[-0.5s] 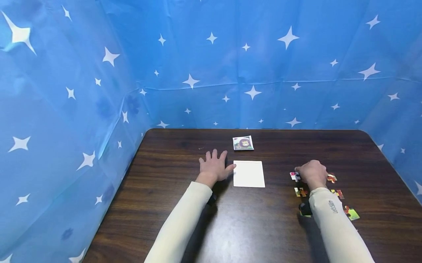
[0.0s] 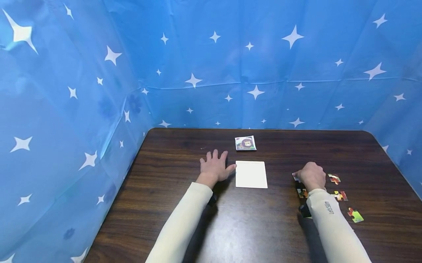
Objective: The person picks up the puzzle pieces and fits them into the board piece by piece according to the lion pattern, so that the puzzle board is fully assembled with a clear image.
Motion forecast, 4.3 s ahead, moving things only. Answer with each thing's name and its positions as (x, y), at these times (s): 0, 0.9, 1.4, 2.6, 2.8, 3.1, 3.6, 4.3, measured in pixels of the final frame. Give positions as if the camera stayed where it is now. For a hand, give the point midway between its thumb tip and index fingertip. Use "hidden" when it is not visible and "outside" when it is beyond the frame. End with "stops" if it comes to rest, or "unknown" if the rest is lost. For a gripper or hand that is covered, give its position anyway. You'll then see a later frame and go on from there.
white puzzle piece with pink mark: (296, 176) (287, 166) (264, 164) (242, 166) stops
right hand: (290, 172) (280, 161) (258, 159) (239, 162) (238, 162) (238, 162) (240, 160) (240, 158)

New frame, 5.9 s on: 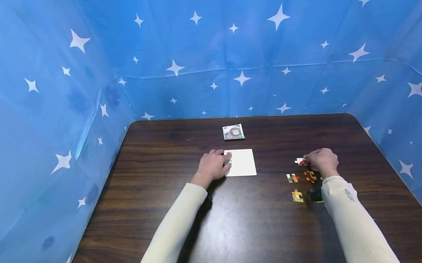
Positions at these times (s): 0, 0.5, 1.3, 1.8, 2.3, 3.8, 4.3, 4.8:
white puzzle piece with red mane: (302, 161) (300, 161) (300, 159) (291, 152) (259, 151) (239, 154) stops
right hand: (295, 157) (295, 160) (294, 157) (285, 148) (256, 146) (235, 150) stops

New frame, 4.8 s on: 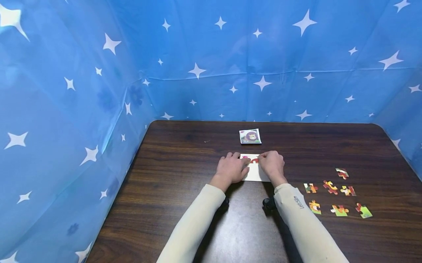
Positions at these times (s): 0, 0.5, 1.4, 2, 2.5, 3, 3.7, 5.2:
corner puzzle piece with branch and mane: (342, 173) (342, 173) (342, 173) (342, 173) (340, 172) (321, 165) (296, 156) (265, 159)
right hand: (253, 154) (252, 156) (330, 147) (334, 167) (333, 170) unknown

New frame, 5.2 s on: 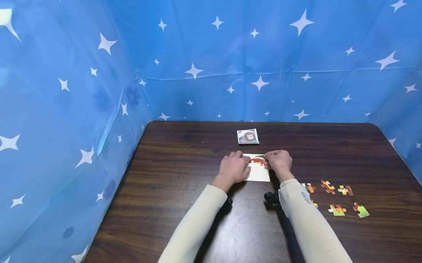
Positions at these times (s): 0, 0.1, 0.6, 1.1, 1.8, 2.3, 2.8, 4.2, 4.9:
left hand: (243, 160) (243, 160) (250, 161) (252, 162) (253, 161) stops
right hand: (257, 156) (257, 156) (258, 156) (265, 151) (327, 151) (336, 157) (320, 165) (297, 176) (296, 175)

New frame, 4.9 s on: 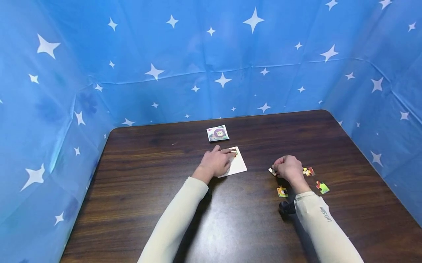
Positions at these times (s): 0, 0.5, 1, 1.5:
green, white and orange puzzle piece: (273, 170) (268, 155) (240, 157) (223, 163)
left hand: (227, 155) (226, 154) (210, 154) (208, 159)
right hand: (265, 164) (262, 150) (234, 150) (218, 157)

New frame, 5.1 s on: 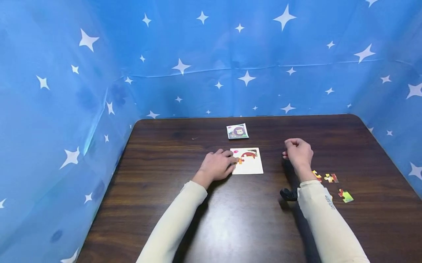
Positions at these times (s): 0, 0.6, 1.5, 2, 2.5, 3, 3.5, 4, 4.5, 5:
red and yellow lion-face puzzle piece: (317, 175) (317, 175) (314, 177) (315, 174) (305, 160) (273, 156) (255, 156) (248, 158) stops
right hand: (278, 141) (316, 154) (302, 169) (303, 164) (297, 153) (268, 151) (250, 150) (246, 151) stops

